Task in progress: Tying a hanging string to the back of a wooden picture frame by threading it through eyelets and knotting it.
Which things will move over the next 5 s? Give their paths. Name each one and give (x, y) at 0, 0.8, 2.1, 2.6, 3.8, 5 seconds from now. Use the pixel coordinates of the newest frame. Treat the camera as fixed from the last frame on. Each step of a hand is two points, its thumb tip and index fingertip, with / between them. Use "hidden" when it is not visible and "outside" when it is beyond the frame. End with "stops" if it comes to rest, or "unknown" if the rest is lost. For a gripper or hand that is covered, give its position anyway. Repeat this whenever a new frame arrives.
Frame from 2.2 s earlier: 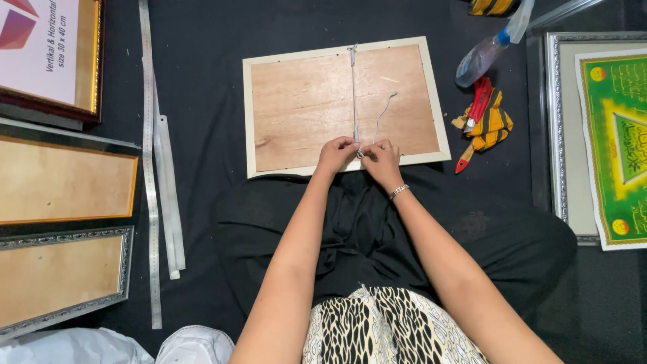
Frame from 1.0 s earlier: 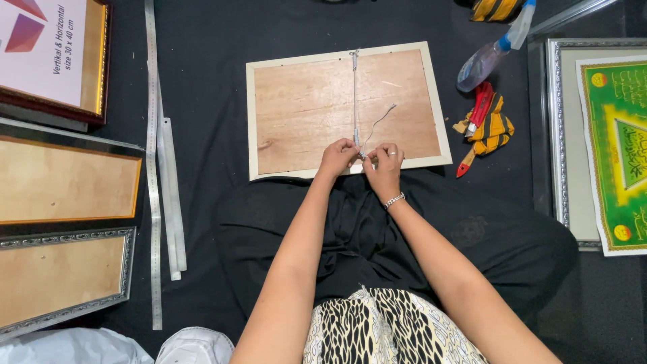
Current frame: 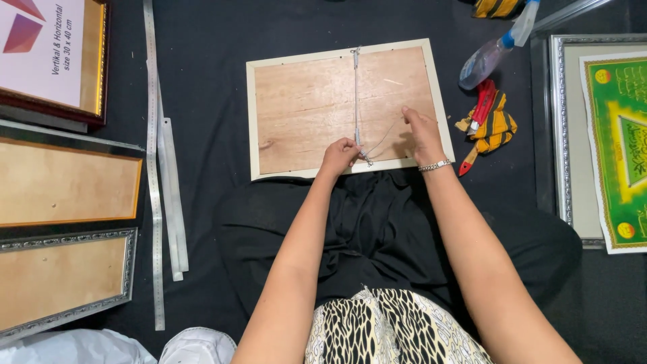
right hand: (402, 107)/(404, 120) (366, 159)/(368, 157) (365, 156)/(368, 152) stops

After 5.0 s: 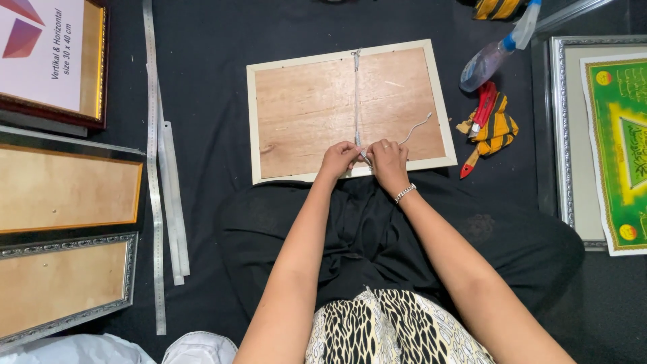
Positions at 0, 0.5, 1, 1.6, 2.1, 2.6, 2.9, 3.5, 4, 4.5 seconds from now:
right hand: (366, 154)/(372, 154) (365, 155)/(370, 156) (366, 164)/(368, 160) (360, 168)/(367, 162) (359, 167)/(368, 163) (368, 163)/(373, 162) (358, 163)/(366, 165) (421, 117)/(410, 110) (368, 157)/(366, 151) (366, 156)/(370, 154)

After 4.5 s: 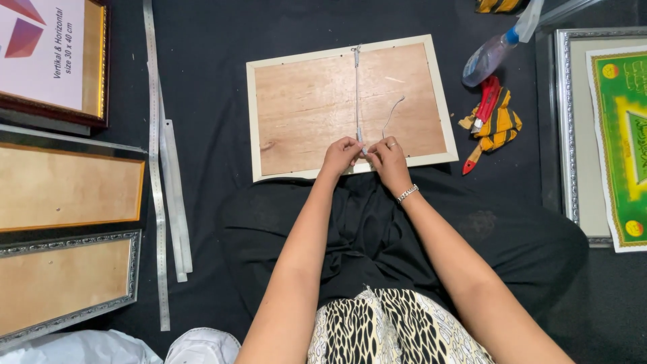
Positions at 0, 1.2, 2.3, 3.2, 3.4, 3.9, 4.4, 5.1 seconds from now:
right hand: (367, 155)/(371, 152) (368, 157)/(370, 154) (362, 161)/(370, 159) (369, 158)/(372, 162) (377, 148)/(376, 155) (422, 115)/(409, 119) (369, 159)/(367, 156) (369, 157)/(372, 156)

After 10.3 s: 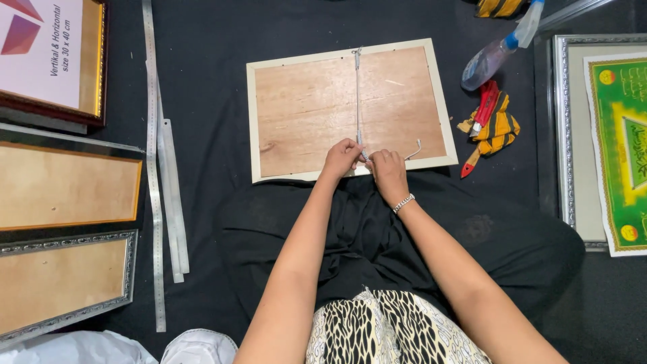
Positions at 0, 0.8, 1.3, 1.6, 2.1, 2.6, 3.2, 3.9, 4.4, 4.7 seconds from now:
right hand: (366, 163)/(371, 158) (369, 157)/(371, 157) (366, 157)/(367, 155) (370, 153)/(369, 149) (369, 154)/(372, 149) (370, 155)/(374, 155) (363, 167)/(371, 161) (367, 161)/(375, 163) (400, 133)/(398, 139) (369, 156)/(371, 148)

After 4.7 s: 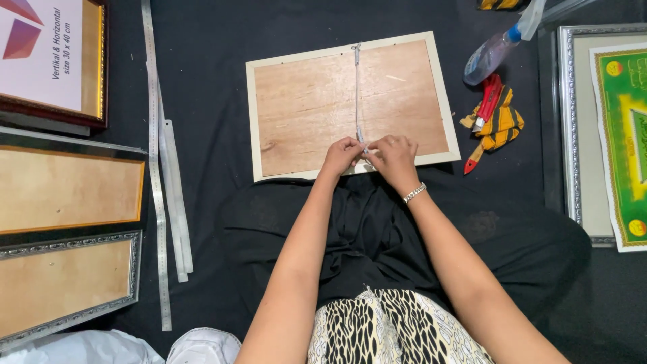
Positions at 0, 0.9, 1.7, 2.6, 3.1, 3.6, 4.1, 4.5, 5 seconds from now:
right hand: (370, 155)/(372, 147) (369, 154)/(377, 152) (368, 165)/(372, 159) (370, 160)/(378, 162) (369, 161)/(373, 160) (371, 156)/(376, 163) (377, 155)/(384, 148) (367, 163)/(372, 155) (367, 158)/(371, 157)

